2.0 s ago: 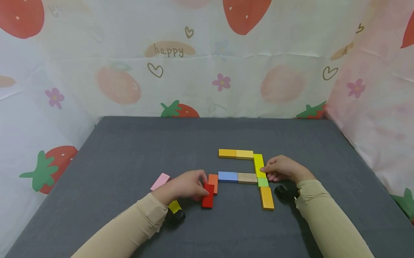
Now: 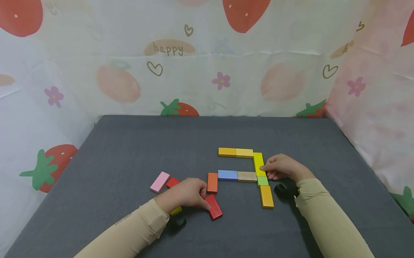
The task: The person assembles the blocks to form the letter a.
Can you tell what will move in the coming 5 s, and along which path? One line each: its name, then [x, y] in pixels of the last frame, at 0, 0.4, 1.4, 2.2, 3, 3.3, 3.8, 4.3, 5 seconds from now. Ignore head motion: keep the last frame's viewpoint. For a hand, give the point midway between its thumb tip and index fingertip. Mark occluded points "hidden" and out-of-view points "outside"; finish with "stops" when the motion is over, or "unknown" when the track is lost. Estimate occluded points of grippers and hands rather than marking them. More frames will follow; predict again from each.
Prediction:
pink block: [160, 181] [160, 181] [160, 181] [160, 181] [161, 182] [161, 182] [163, 178] [182, 170] [216, 182]
left hand: [204, 198] [204, 198] [202, 192] [170, 171] [164, 177] [165, 176] [166, 171] [182, 165] [217, 176]

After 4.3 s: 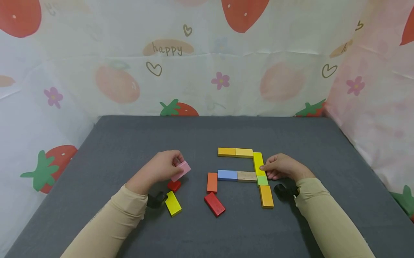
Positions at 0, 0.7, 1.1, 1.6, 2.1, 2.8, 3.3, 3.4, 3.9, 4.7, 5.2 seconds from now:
pink block: [181, 171] [216, 182] [231, 192] [237, 205] [239, 214] [237, 215] stops
left hand: [182, 165] [217, 176] [231, 185] [238, 198] [238, 204] [237, 206] [237, 206] [238, 206] [237, 204] [214, 181] [191, 177]

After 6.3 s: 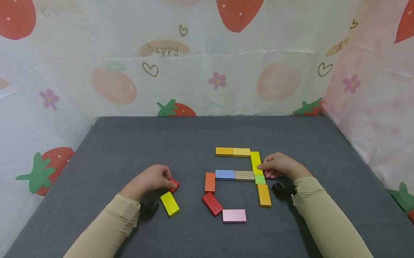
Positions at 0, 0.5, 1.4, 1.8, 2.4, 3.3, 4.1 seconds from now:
small red square block: [173, 186] [175, 186] [199, 175] [226, 179] [250, 197] [257, 210] [260, 213]
left hand: [173, 181] [175, 181] [198, 170] [223, 174] [244, 191] [250, 202] [250, 204]

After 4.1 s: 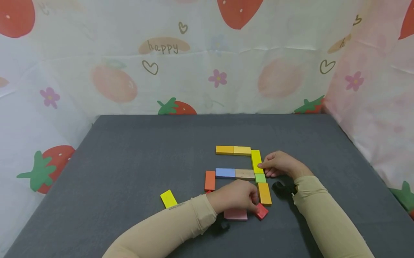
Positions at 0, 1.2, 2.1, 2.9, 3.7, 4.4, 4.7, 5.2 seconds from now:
long red block: [208, 193] [208, 193] [216, 204] stops
left hand: [250, 203] [243, 210] [214, 199] [215, 201] [207, 175] [208, 177] [201, 174] [177, 185]

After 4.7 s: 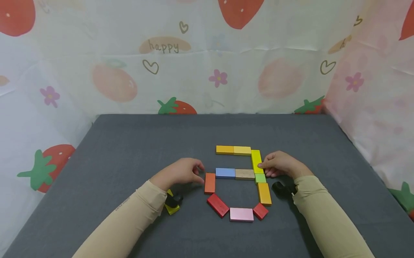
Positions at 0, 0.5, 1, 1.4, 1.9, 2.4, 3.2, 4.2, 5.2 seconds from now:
yellow block: [171, 204] [171, 204] [171, 202] [171, 202] [168, 199] [201, 188] [259, 194] [282, 209] [287, 214]
left hand: [201, 174] [177, 185] [172, 193] [171, 195] [165, 196] [196, 183] [248, 186] [269, 199] [268, 205]

